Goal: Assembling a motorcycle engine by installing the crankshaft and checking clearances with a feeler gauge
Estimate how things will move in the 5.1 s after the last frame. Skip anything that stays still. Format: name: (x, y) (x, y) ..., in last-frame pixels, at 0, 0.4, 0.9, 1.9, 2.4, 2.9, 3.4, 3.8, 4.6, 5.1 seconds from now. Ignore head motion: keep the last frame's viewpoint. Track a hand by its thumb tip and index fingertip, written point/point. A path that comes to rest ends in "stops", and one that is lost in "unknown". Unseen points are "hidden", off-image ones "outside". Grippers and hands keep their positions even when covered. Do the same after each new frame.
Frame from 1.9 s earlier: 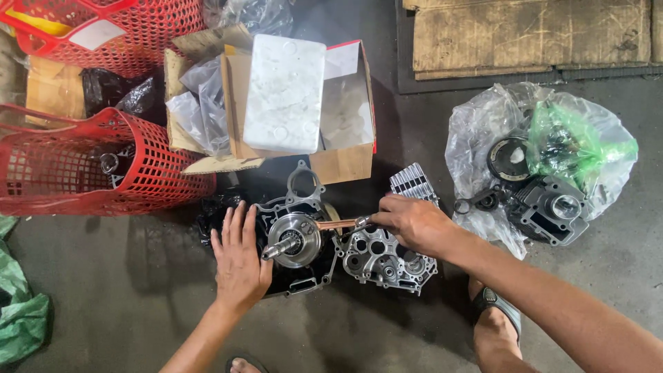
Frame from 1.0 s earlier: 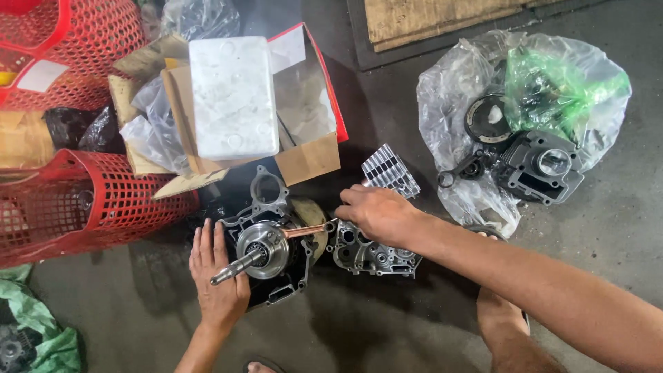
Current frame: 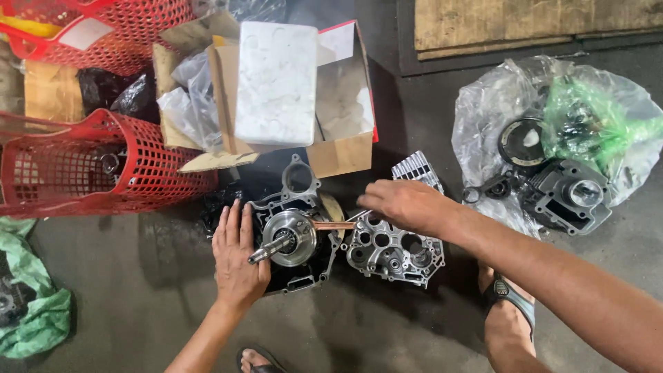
long thin metal rod: (358, 214) (359, 214) (359, 215) (362, 213) (362, 214) (360, 214) (358, 194) (346, 193) (341, 194) (341, 195)
right hand: (376, 206)/(378, 206) (376, 205)/(382, 208) (376, 207)/(382, 209) (380, 205)/(383, 207) (381, 206)/(383, 208) (383, 207)/(382, 208) (385, 190)/(384, 190) (370, 184)/(374, 184) (365, 183)/(369, 182) (363, 185)/(371, 184)

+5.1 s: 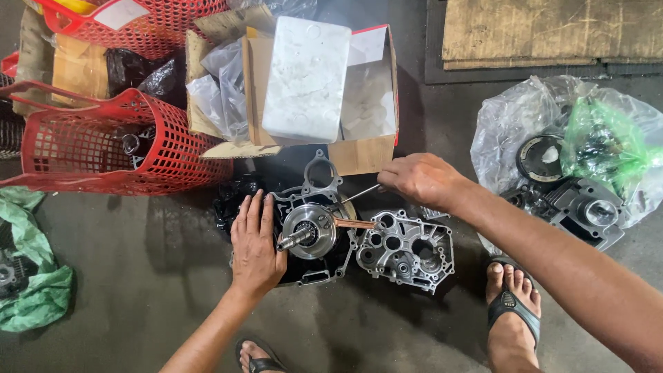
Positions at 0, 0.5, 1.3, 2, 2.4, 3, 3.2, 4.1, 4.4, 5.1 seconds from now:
long thin metal rod: (363, 193) (364, 192) (365, 191) (376, 187) (388, 183) (391, 180) stops
right hand: (386, 185)/(394, 184) (387, 184)/(397, 184) (384, 185)/(389, 182) (398, 178)/(391, 167) (429, 169)/(427, 157) (431, 154)/(435, 167) (430, 153)/(441, 177) (427, 155)/(427, 171) (425, 150)/(432, 171) (440, 153)/(436, 155)

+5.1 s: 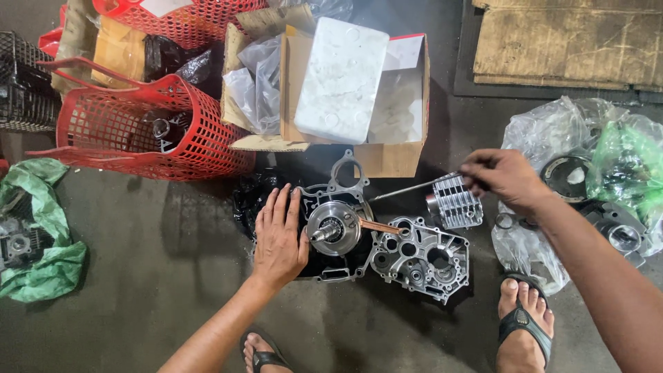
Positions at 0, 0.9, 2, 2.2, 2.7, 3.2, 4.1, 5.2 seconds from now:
steel crankshaft with copper-colored connecting rod: (334, 228) (334, 228) (334, 228) (334, 228) (334, 228) (335, 232) (342, 234) (344, 240)
long thin metal rod: (414, 188) (405, 123) stops
small silver crankcase half: (420, 259) (421, 261) (425, 246) (426, 244) (423, 251) stops
left hand: (305, 232)/(296, 190) (308, 232)/(299, 189) (306, 229)/(292, 190) (307, 229)/(292, 189) (304, 240)/(298, 198) (342, 258)/(335, 210) (349, 267)/(348, 202) (347, 268)/(362, 224)
right hand: (467, 167)/(463, 169) (441, 273)/(459, 278) (452, 264)/(447, 280) (454, 259)/(451, 275) (437, 280)/(440, 290) (389, 231)/(380, 219) (377, 227)/(381, 214) (383, 221)/(393, 215)

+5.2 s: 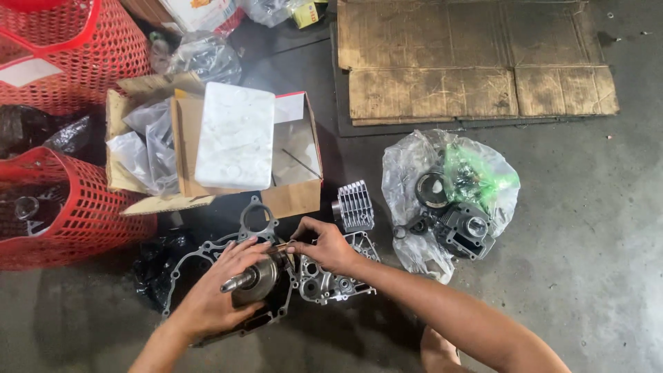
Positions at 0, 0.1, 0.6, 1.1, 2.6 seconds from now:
left hand: (262, 304)/(269, 257) (271, 304)/(260, 250) (266, 298)/(265, 250) (275, 294)/(263, 250) (274, 283)/(260, 251)
right hand: (290, 250)/(297, 243) (291, 251)/(297, 242) (304, 243)/(309, 236) (308, 238)/(310, 228) (308, 235)/(310, 226)

